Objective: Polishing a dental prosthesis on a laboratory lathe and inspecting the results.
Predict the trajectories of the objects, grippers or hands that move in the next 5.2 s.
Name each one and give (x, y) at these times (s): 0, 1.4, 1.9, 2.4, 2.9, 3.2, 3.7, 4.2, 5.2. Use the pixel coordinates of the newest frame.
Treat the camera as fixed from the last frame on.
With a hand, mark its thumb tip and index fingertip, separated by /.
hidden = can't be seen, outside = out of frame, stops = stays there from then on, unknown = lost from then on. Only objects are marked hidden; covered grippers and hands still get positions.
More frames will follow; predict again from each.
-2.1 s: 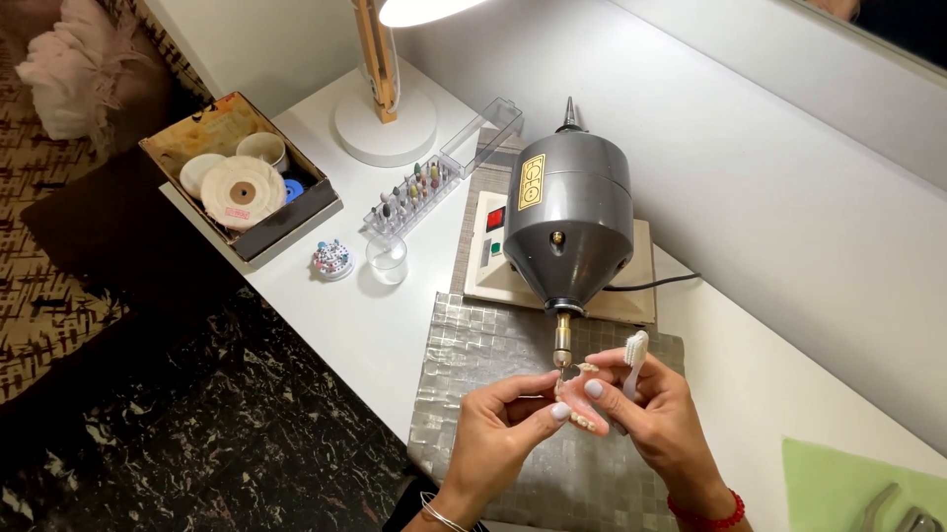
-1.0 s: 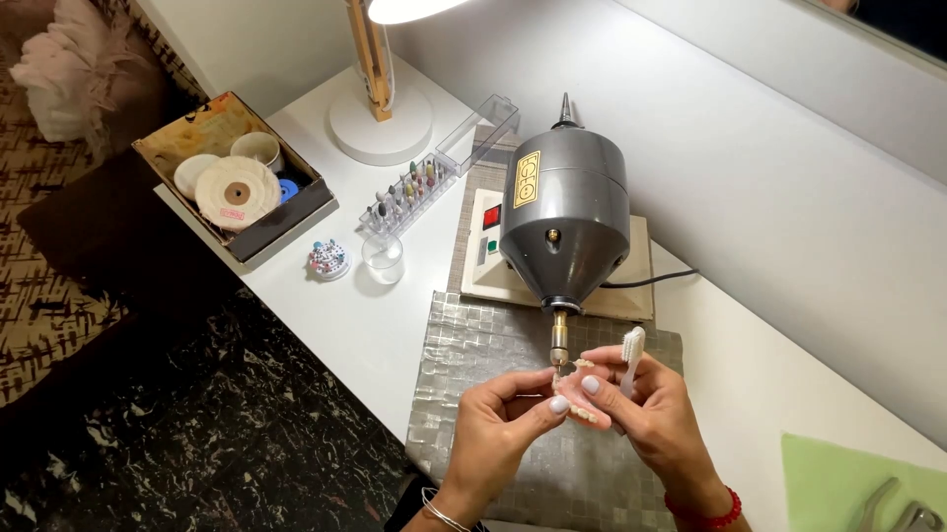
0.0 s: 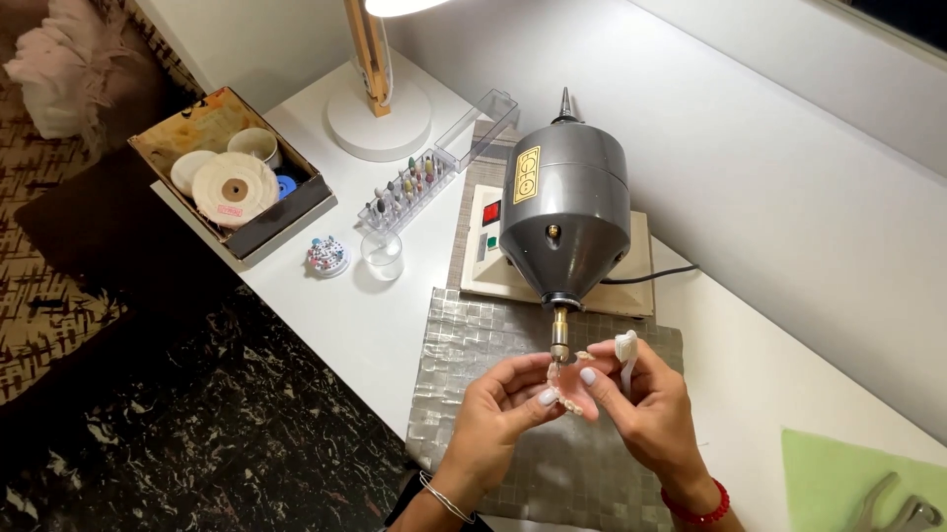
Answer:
pink dental prosthesis: (573, 386) (548, 365) stops
white toothbrush: (626, 362) (613, 378) (621, 378) (621, 385) (621, 383) (621, 386) (621, 388) stops
left hand: (557, 400)/(553, 360) (551, 391)/(534, 376) (553, 383)/(539, 371) stops
right hand: (587, 377)/(591, 356) (565, 384)/(577, 354) stops

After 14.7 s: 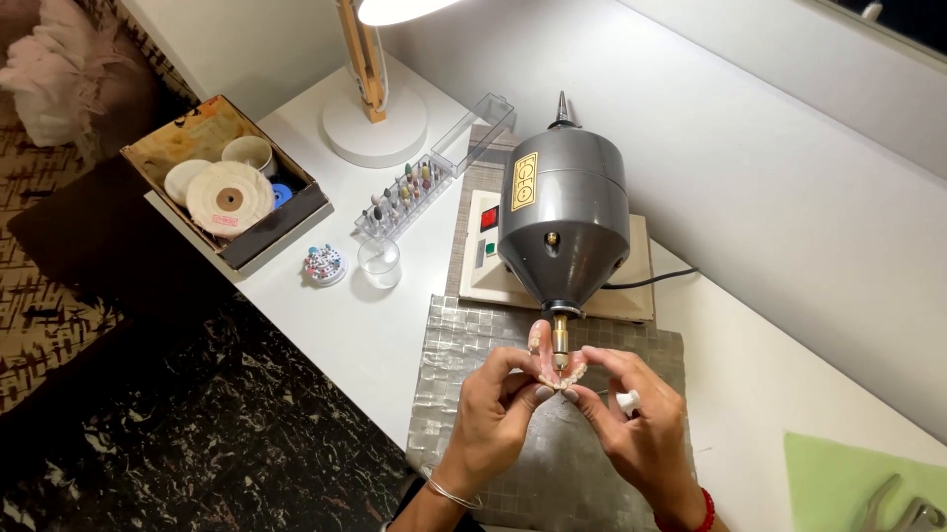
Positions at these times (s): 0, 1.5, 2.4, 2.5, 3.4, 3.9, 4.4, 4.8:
white toothbrush: (627, 403) (633, 401) (627, 403) (621, 405) (625, 424) stops
right hand: (572, 388)/(582, 356) (576, 382)/(581, 355) (571, 389)/(576, 367) (566, 394)/(571, 372) (572, 394)/(575, 384) stops

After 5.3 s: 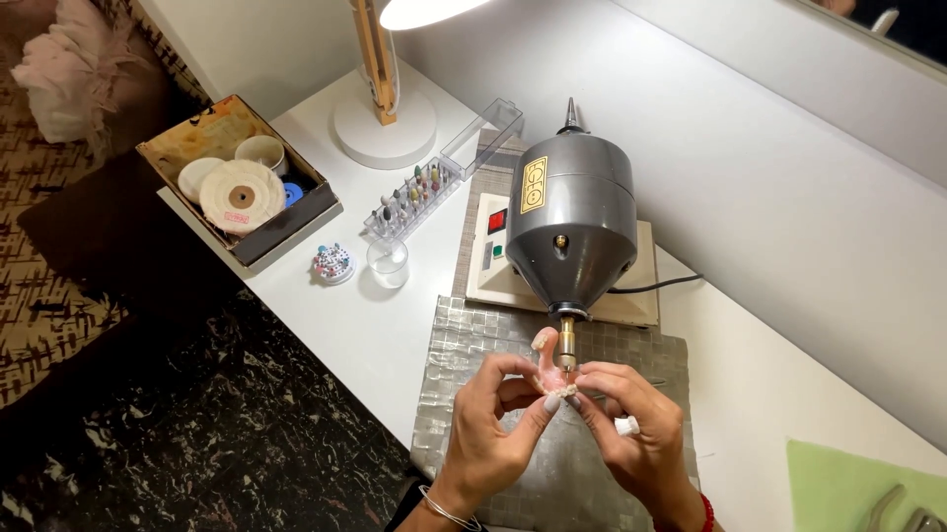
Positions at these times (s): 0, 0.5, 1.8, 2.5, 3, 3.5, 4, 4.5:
pink dental prosthesis: (552, 369) (552, 369) (546, 372) (545, 371) (568, 398) (572, 403) (539, 385) (547, 375)
white toothbrush: (626, 426) (627, 424) (620, 428) (608, 441) (610, 415) (625, 411) (612, 407) (630, 411)
left hand: (559, 399)/(538, 377) (559, 395)/(539, 376) (545, 397)/(531, 375) (539, 386)/(532, 355) (549, 375)/(552, 371) (543, 396)/(560, 373) (551, 418)/(520, 401) (569, 408)/(539, 386)
right hand: (575, 397)/(577, 387) (575, 396)/(577, 386) (571, 401)/(573, 389) (564, 405)/(569, 395) (572, 421)/(573, 394) (587, 414)/(579, 394) (561, 407)/(569, 396) (577, 394)/(598, 352)

